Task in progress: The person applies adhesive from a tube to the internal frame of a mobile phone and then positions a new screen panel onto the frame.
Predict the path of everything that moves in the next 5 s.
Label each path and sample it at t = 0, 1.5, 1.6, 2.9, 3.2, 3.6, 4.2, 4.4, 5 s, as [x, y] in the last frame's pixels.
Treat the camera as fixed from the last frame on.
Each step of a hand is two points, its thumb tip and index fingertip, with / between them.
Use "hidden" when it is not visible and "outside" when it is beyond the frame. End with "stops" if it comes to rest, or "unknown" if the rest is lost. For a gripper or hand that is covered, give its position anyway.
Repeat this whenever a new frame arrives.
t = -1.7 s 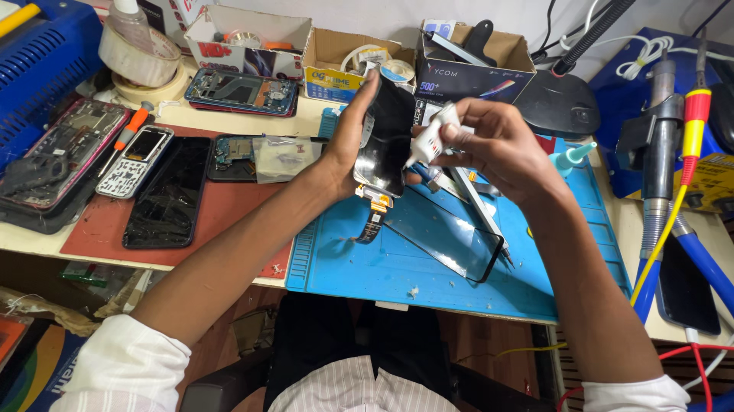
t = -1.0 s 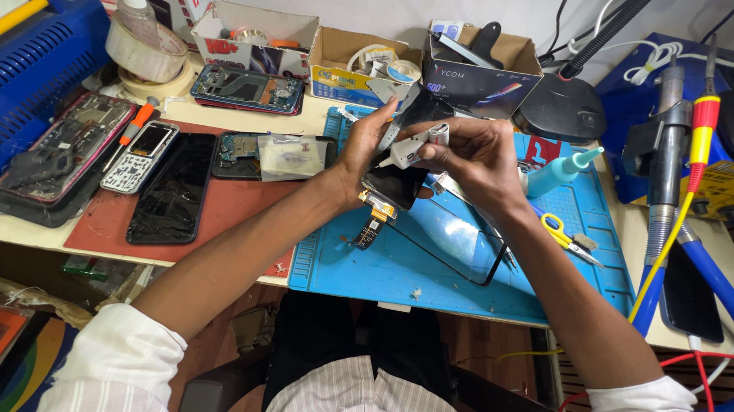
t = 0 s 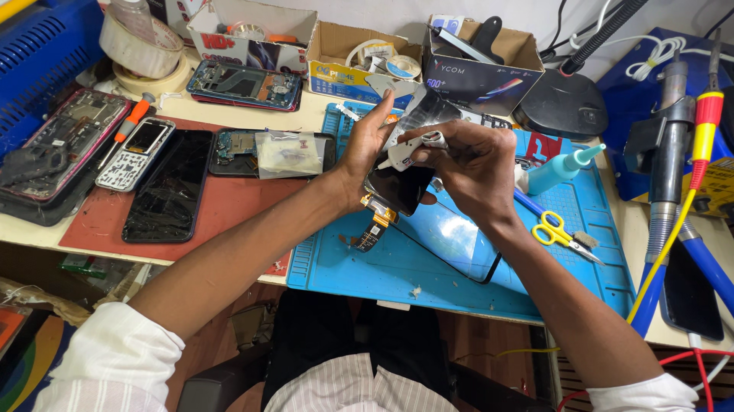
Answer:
black phone display with flex cable: [407, 177] [418, 168] [418, 167] [423, 171] [426, 172] [430, 171] [432, 169] [431, 167] [426, 160]
white adhesive tube: [413, 150] [430, 137] [430, 135] [459, 117] [470, 112] [483, 103] [501, 93] stops
left hand: [385, 85]/[436, 129] [395, 91]/[454, 129] [395, 91]/[454, 129] [405, 94]/[463, 137] [406, 95]/[476, 131] [410, 95]/[481, 138] [413, 97]/[481, 141] [411, 96]/[480, 135] [401, 90]/[473, 123]
right hand: [416, 152]/[410, 137] [438, 137]/[431, 123] [441, 136]/[434, 122] [476, 115]/[465, 105] [488, 109]/[475, 97] [501, 98]/[489, 88] [512, 90]/[507, 78] stops

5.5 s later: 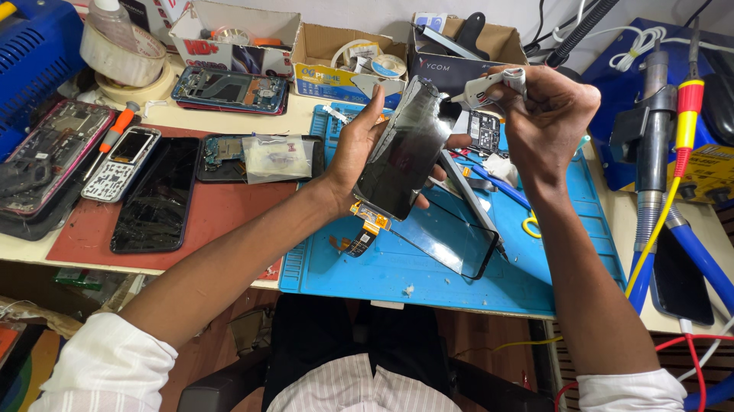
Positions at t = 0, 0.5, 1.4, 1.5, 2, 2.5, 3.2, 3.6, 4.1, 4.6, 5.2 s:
black phone display with flex cable: [405, 151] [402, 144] [393, 136] [393, 136] [387, 132] [379, 127] [370, 122] [365, 118] [366, 121] [376, 129] [385, 137]
white adhesive tube: [487, 88] [486, 89] [463, 103] [462, 103] [450, 112] [436, 120] [428, 129] [425, 133] [414, 141] [401, 151] [396, 152]
left hand: [373, 83]/[450, 106] [366, 81]/[447, 105] [351, 75]/[435, 98] [350, 75]/[435, 97] [345, 77]/[418, 89] [331, 76]/[401, 84] [319, 77]/[387, 79] [309, 76]/[382, 78] [313, 79]/[383, 79] [328, 84]/[394, 89] [339, 89]/[407, 106]
right hand: [496, 87]/[492, 73] [497, 86]/[491, 75] [474, 94]/[465, 89] [472, 95]/[463, 91] [462, 107]/[453, 98] [459, 116]/[443, 105] [447, 124]/[433, 111] [444, 128]/[429, 117] [433, 136]/[422, 129] [419, 145]/[406, 135] [413, 145]/[399, 134]

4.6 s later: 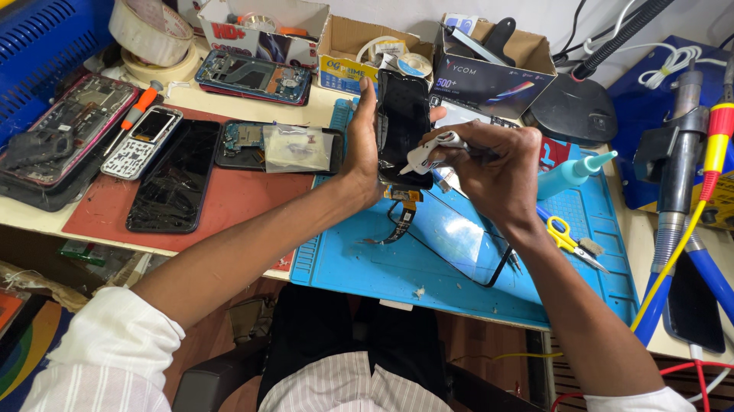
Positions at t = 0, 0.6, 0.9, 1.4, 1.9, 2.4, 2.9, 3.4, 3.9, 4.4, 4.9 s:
black phone display with flex cable: [404, 128] [412, 137] [421, 146] [432, 160] [437, 167] [441, 166] [434, 157] [422, 142] [409, 132] [400, 126] [412, 137]
white adhesive tube: [429, 152] [425, 153] [435, 144] [458, 128] [480, 114] [497, 106] [499, 106] [472, 120] [455, 130] [442, 143] [440, 144]
left hand: [360, 79]/[424, 90] [372, 85]/[437, 108] [384, 91]/[451, 120] [399, 100]/[470, 127] [409, 106]/[480, 130] [410, 106]/[481, 132] [399, 95]/[473, 117] [380, 84]/[458, 106] [364, 80]/[441, 97] [351, 80]/[419, 85] [373, 88]/[446, 114]
right hand: [447, 148]/[436, 136] [442, 148]/[430, 135] [454, 140]/[441, 127] [479, 125]/[464, 112] [500, 108]/[489, 98] [516, 99]/[506, 88] [518, 100]/[508, 91] [497, 114]/[482, 101] [474, 128]/[462, 112] [462, 137]/[446, 124] [460, 139]/[444, 126]

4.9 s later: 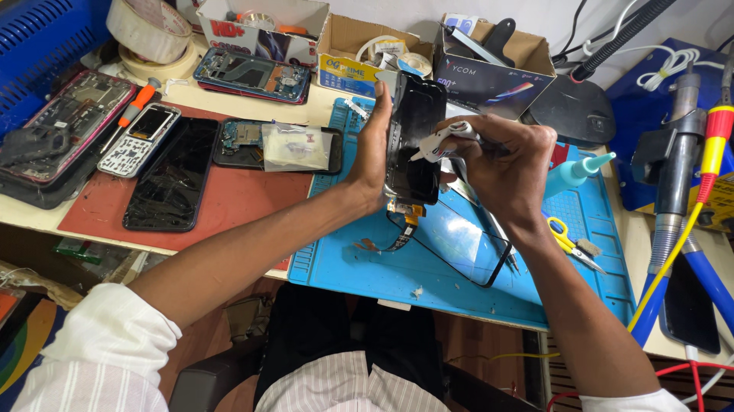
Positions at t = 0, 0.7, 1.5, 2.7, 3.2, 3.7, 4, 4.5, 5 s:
black phone display with flex cable: [413, 135] [429, 154] [425, 148] [417, 135] [412, 133] [407, 127] [404, 124] stops
white adhesive tube: [440, 142] [471, 120] [463, 126] [469, 122] [522, 95] [510, 105] [499, 124] [478, 149] [478, 149]
left hand: [374, 85]/[446, 112] [398, 95]/[472, 119] [389, 91]/[462, 114] [374, 83]/[455, 106] [367, 79]/[443, 90] [363, 78]/[433, 88] [361, 77]/[432, 87] [364, 78]/[421, 87] [369, 79]/[423, 87]
right hand: [460, 137]/[445, 124] [495, 116]/[481, 99] [484, 122]/[474, 104] [491, 119]/[478, 106] [538, 90]/[542, 49] [488, 116]/[509, 92] [480, 136]/[502, 117] [454, 199]/[454, 173] [433, 268]/[439, 186]

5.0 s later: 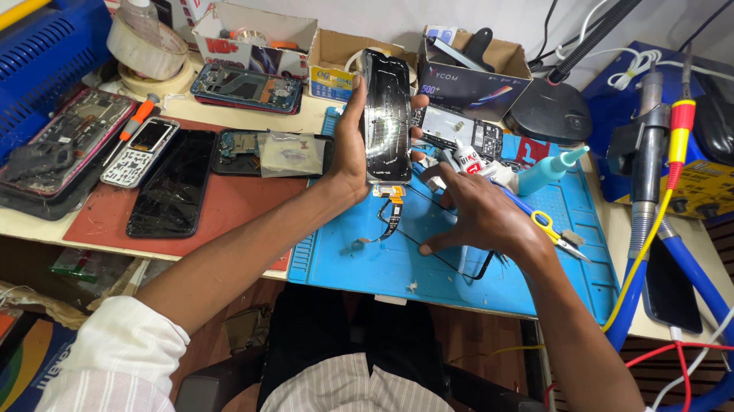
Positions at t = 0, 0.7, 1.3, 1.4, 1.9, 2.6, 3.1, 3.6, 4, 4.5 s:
black phone display with flex cable: [388, 117] [377, 107] [402, 133] [402, 135] [398, 133] [399, 133] [394, 134] [403, 132] stops
clear glass panel with black border: [442, 229] [441, 133] [449, 125] [454, 126] [455, 117] [460, 122] [457, 111] [463, 108] [462, 97] [457, 99]
left hand: [355, 78]/[406, 84] [342, 68]/[391, 66] [375, 91]/[424, 109] [376, 91]/[424, 110] [366, 84]/[424, 111] [366, 82]/[430, 103] [365, 84]/[419, 102] [375, 82]/[412, 85] [383, 80]/[403, 65] [389, 80]/[407, 63]
right hand: [424, 255]/[426, 177] [437, 116]/[427, 94] [481, 93]/[447, 77] [483, 96]/[442, 79] [486, 82]/[437, 84] [493, 95]/[442, 88] [490, 85]/[442, 82] [497, 92]/[446, 82] [506, 80]/[453, 70] [494, 91]/[451, 77]

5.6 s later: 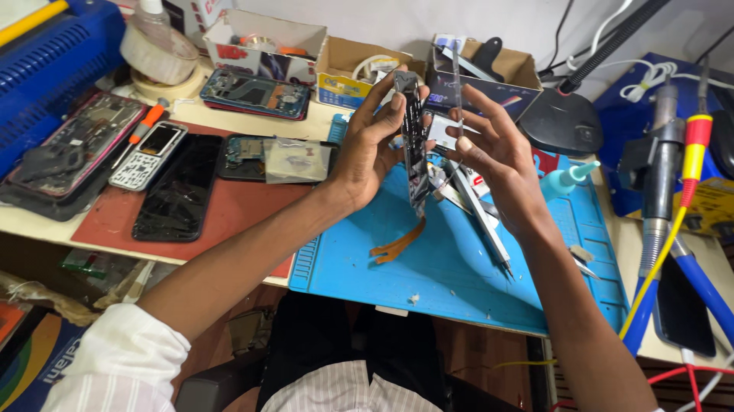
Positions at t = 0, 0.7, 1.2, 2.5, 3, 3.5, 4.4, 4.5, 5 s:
black phone display with flex cable: [412, 137] [399, 128] [407, 129] [414, 126] [403, 124] [402, 125] [401, 130] stops
clear glass panel with black border: [458, 97] [413, 118] [414, 118] [416, 119] [461, 96] [464, 115] stops
left hand: [399, 98]/[407, 73] [382, 90]/[382, 62] [387, 95]/[386, 61] [403, 110]/[398, 61] [377, 83]/[401, 68] [371, 81]/[402, 72] [371, 80]/[432, 85] [377, 81]/[433, 89] [383, 88]/[436, 93]
right hand: [459, 139]/[464, 89] [420, 158]/[429, 107] [413, 160]/[426, 106] [402, 172]/[424, 112] [492, 122]/[469, 79] [490, 119]/[468, 98] [468, 135]/[471, 96] [465, 136]/[468, 97] [490, 119]/[473, 91]

